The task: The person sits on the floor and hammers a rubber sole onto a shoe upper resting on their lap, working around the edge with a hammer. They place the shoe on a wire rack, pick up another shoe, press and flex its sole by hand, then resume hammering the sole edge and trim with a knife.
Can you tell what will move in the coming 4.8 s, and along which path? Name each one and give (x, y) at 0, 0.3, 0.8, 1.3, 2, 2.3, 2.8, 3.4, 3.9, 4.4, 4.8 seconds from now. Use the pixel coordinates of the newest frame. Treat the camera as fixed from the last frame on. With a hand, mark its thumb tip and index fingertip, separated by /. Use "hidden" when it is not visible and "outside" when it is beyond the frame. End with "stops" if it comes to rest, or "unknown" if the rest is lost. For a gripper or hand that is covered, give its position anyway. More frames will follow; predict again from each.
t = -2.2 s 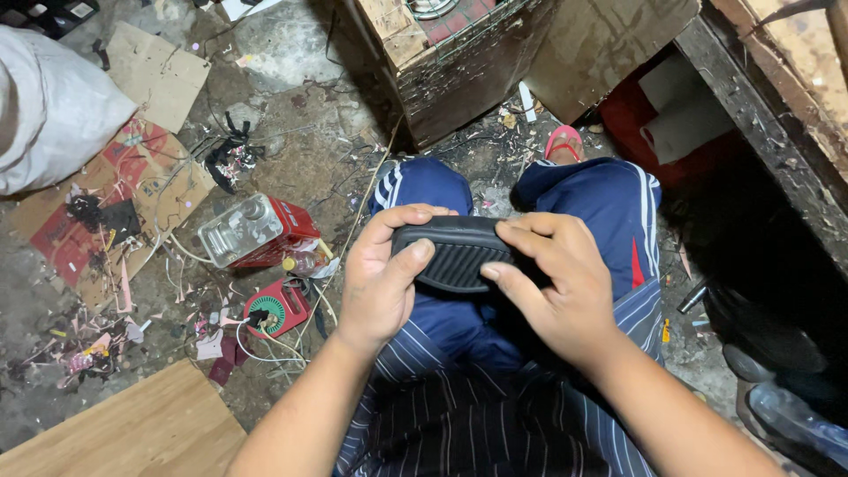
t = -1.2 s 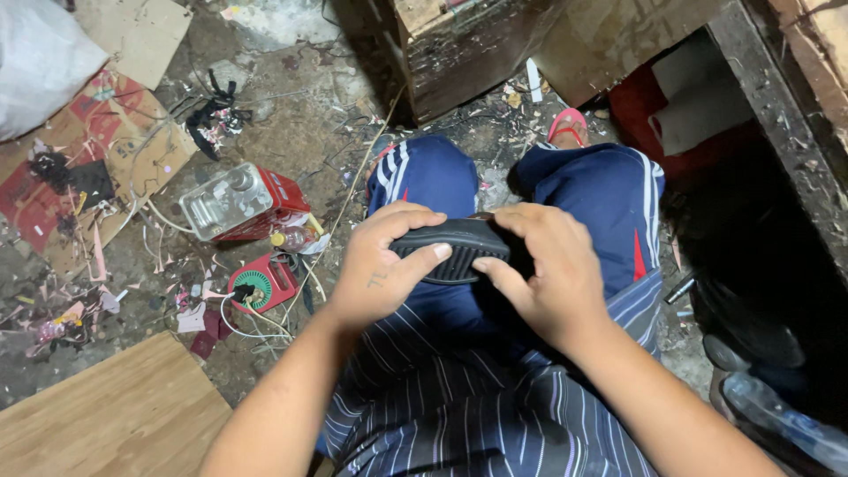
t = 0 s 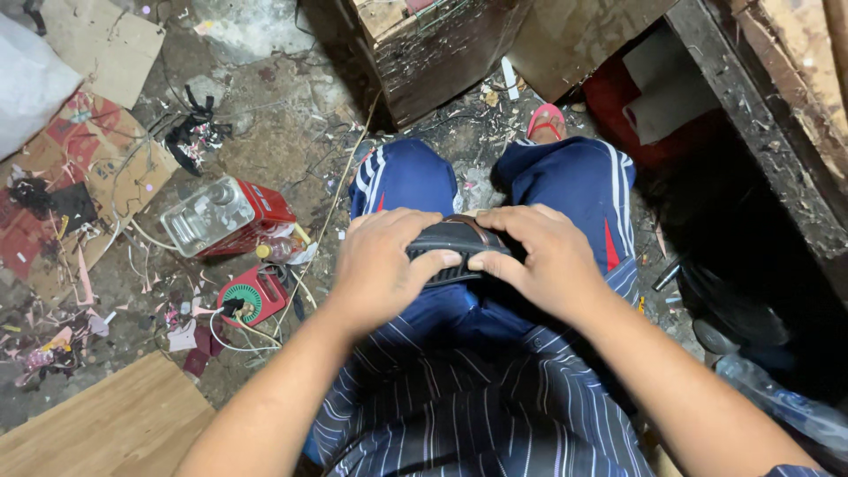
black shoe with ribbed sole: (457, 249) (449, 241) (501, 292) (550, 300) (511, 244) (503, 241) (495, 247) (504, 248) stops
left hand: (447, 258)/(432, 220) (380, 231)/(356, 187) (525, 338)/(487, 225) (501, 354)/(510, 244) (464, 278)/(484, 207) (471, 272)/(489, 205) (487, 268)/(483, 219) (488, 268)/(488, 219) (520, 279)/(516, 229) (531, 283)/(530, 220) (551, 283)/(547, 233)
right hand: (476, 265)/(485, 225) (483, 249)/(485, 218) (537, 315)/(531, 247) (600, 297)/(623, 254) (580, 246)/(588, 223) (530, 257)/(545, 223) (504, 263)/(527, 242) (525, 258)/(549, 242) (546, 267)/(565, 240) (545, 263)/(572, 238) (567, 274)/(587, 250)

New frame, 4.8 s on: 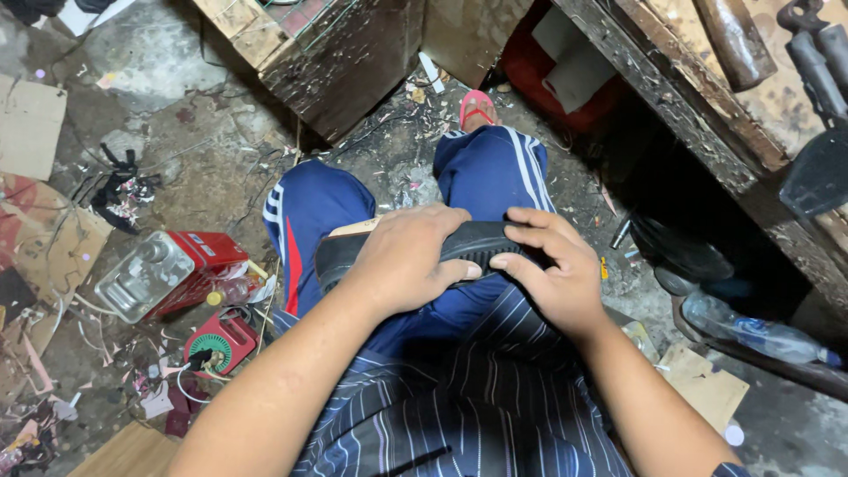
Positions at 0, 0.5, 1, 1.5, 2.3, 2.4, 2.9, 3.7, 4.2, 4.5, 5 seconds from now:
black shoe with ribbed sole: (435, 252) (431, 258) (412, 273) (423, 241) (406, 239) (403, 243) (404, 221) (421, 203) stops
wooden-handled hammer: (726, 24) (726, 24) (726, 24) (726, 24) (726, 24) (726, 24) (726, 24) (658, 232) (466, 219) (621, 268) (549, 201)
left hand: (478, 276)/(466, 227) (460, 287)/(447, 230) (439, 303)/(422, 243) (460, 256)/(441, 201) (367, 278)/(349, 245) (365, 277)/(347, 247) (347, 223)/(330, 205) (359, 197)/(342, 187) (356, 193)/(340, 185) stops
right hand: (497, 262)/(509, 235) (487, 273)/(522, 235) (478, 277)/(501, 245) (457, 171)/(483, 196) (384, 274)/(386, 245) (377, 270)/(382, 246) (531, 86)/(547, 37) (503, 259)/(521, 220) (473, 256)/(487, 219) (527, 282)/(539, 242) (554, 247)/(571, 235)

